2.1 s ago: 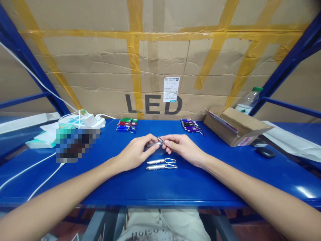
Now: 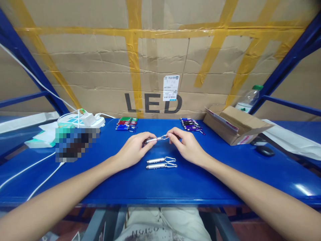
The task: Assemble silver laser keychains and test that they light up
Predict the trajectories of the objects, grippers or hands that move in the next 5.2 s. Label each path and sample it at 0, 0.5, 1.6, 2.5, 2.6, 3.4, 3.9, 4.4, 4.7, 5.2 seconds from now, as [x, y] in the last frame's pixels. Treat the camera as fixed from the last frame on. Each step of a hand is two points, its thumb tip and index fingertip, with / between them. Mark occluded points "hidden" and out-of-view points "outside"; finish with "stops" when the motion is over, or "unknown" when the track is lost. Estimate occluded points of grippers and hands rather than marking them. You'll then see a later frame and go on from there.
silver laser keychain: [156, 139] [156, 139] [160, 147] [155, 148] stops
silver laser keychain: [159, 166] [159, 166] [159, 166] [161, 144] [164, 136] [164, 144] [163, 147] [162, 146] [163, 145] [165, 141]
left hand: [157, 140]/[157, 140] [155, 139]/[157, 139] [156, 149]/[158, 147] [139, 117]/[152, 123] [137, 116]/[152, 123] [134, 114]/[151, 122] stops
right hand: [168, 133]/[168, 140] [167, 134]/[168, 141] [171, 144]/[172, 148] [162, 145]/[160, 145] [166, 139]/[161, 139] [162, 147]/[159, 149] [163, 151]/[163, 156] [163, 151]/[158, 152] [163, 149]/[159, 151] [165, 146]/[160, 145]

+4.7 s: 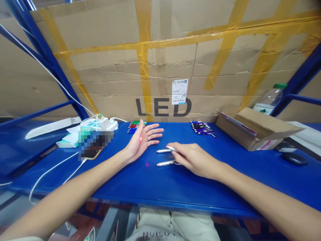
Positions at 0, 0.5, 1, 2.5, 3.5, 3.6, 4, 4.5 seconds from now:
right hand: [172, 153]/[169, 154] [175, 149]/[169, 148] [173, 158]/[169, 160] [174, 155]/[168, 154] [173, 160]/[167, 160] [174, 156]/[168, 155] [173, 160]/[167, 160] [174, 157]/[168, 154]

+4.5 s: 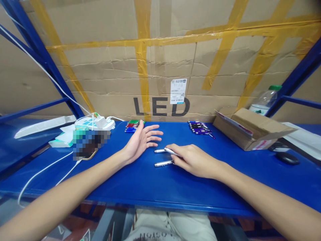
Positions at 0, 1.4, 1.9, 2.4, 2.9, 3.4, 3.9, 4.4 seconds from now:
silver laser keychain: [165, 163] [164, 161] [172, 145] stops
silver laser keychain: [171, 152] [173, 171] stops
right hand: [172, 157]/[166, 154] [168, 162]/[169, 162] [172, 146]/[172, 150] [172, 146]/[174, 152] stops

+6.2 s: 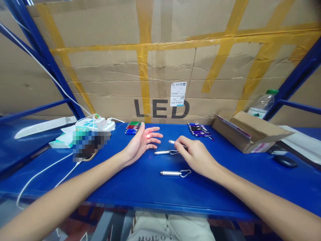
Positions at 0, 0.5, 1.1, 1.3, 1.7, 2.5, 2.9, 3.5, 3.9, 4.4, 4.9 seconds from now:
silver laser keychain: [174, 143] [171, 149] [170, 148] [171, 147] [173, 145] [173, 145] [173, 148] [172, 149] [171, 155] [167, 168] [169, 168]
right hand: [175, 143]/[178, 151] [171, 149]/[174, 156] [171, 150]/[168, 152] [172, 149]/[168, 151] [173, 147]/[170, 149] [174, 148]/[170, 148] [175, 152]/[170, 152] [174, 152]/[170, 153] [172, 157]/[170, 160] [167, 166]/[168, 169] [171, 159]/[170, 162]

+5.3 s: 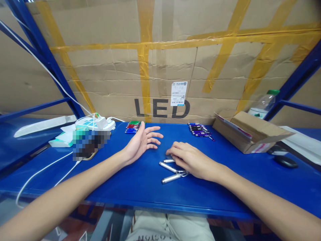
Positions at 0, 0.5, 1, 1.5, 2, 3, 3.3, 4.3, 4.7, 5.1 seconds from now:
silver laser keychain: [170, 161] [171, 153] [173, 147] [172, 149] [171, 153] [173, 153] [174, 154] [172, 153] [171, 150] [169, 156]
right hand: [173, 157]/[167, 157] [172, 155]/[173, 154] [172, 150]/[168, 149] [173, 153]/[165, 150] [172, 156]/[164, 155] [173, 156]/[166, 153] [172, 157]/[166, 154] [172, 156]/[167, 157] [172, 155]/[163, 148] [172, 160]/[163, 158]

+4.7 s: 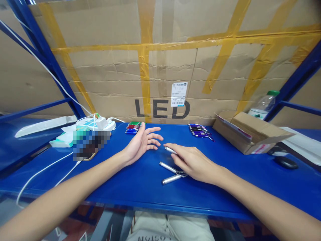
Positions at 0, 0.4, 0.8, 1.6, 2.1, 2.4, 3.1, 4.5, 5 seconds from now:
right hand: [172, 155]/[163, 148] [172, 161]/[163, 159] [171, 159]/[163, 155] [172, 159]/[163, 156] [171, 159]/[163, 156] [172, 158]/[162, 154] [171, 160]/[164, 157] [171, 158]/[170, 157] [171, 158]/[169, 158]

